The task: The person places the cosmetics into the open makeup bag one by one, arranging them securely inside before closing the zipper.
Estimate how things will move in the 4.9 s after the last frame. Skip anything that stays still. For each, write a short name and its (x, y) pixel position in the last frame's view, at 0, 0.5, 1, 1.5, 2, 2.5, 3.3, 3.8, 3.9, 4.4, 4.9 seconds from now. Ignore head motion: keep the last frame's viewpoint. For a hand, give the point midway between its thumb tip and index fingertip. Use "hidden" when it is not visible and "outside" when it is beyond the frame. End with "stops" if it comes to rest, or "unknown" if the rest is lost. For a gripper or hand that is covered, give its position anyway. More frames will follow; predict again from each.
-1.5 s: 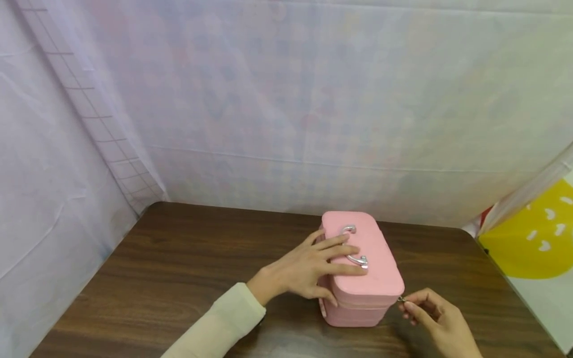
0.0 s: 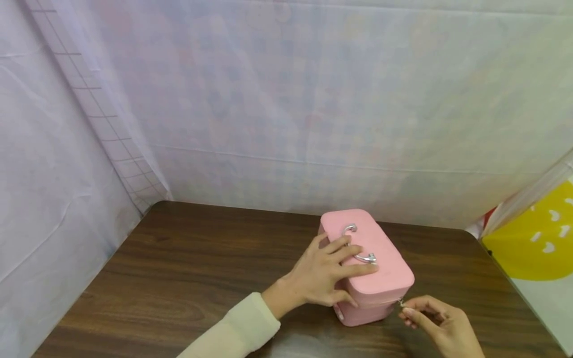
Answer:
left hand: (374, 283) (379, 282) (379, 283) (379, 282) (382, 283) (375, 276) (376, 271) (383, 271) (384, 271) (385, 272) (358, 256)

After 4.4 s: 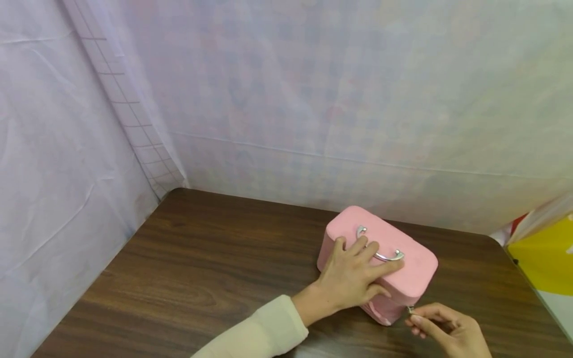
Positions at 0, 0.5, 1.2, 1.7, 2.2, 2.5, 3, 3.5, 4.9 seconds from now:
left hand: (402, 275) (375, 257) (370, 254) (372, 253) (373, 252) (375, 252) (377, 252) (379, 254) (375, 259)
right hand: (417, 312) (418, 313) (418, 313) (417, 309) (418, 308) (420, 306) (420, 306) (418, 304) (414, 299)

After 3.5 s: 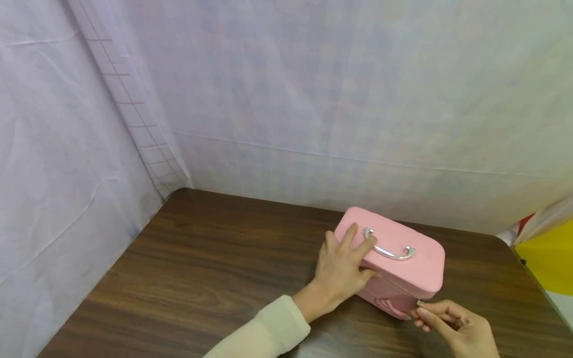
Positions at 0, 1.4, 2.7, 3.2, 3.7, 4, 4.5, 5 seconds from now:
left hand: (383, 255) (379, 260) (385, 262) (386, 262) (386, 263) (387, 263) (387, 262) (375, 264)
right hand: (422, 305) (418, 301) (421, 290) (417, 289) (410, 288) (406, 288) stops

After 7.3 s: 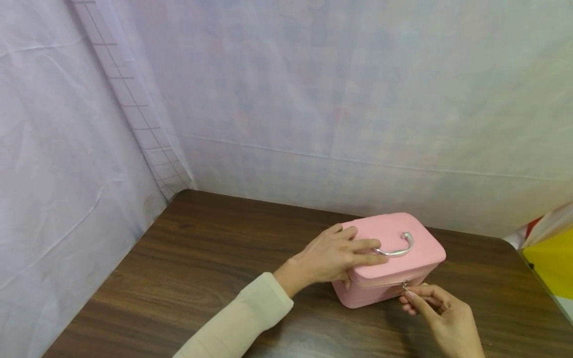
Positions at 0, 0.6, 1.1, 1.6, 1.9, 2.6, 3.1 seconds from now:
pink makeup case with silver handle: (388, 258) (388, 258) (384, 258) (381, 256) (378, 256) (375, 256) hidden
left hand: (374, 270) (384, 277) (390, 279) (393, 277) (396, 275) (386, 276) unknown

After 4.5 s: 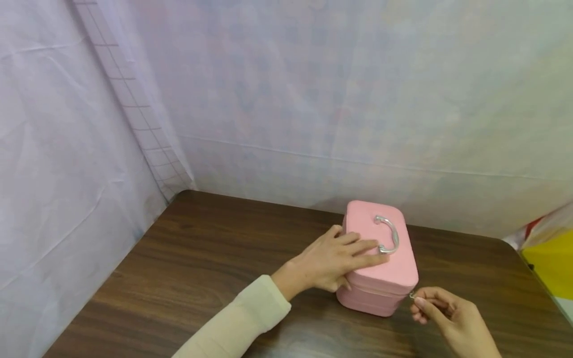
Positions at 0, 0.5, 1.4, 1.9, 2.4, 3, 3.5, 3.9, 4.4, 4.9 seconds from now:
left hand: (374, 270) (373, 270) (375, 270) (380, 270) (386, 271) (392, 275) (393, 281) (399, 283) (402, 281) (375, 252)

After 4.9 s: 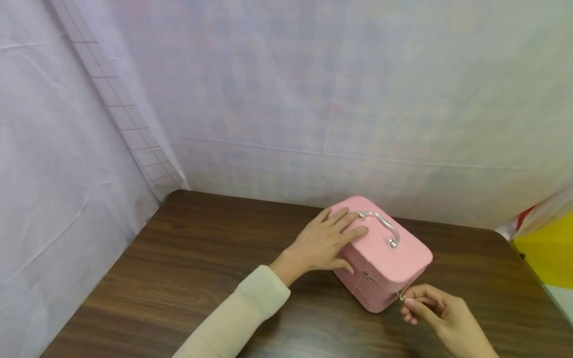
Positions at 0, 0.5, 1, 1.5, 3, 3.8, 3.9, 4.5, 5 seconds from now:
left hand: (367, 248) (368, 248) (375, 251) (376, 251) (381, 252) (381, 253) (380, 253) (370, 249) (363, 243)
right hand: (410, 298) (411, 297) (423, 292) (419, 291) (405, 286) (408, 293) (408, 293) (437, 261) (425, 249)

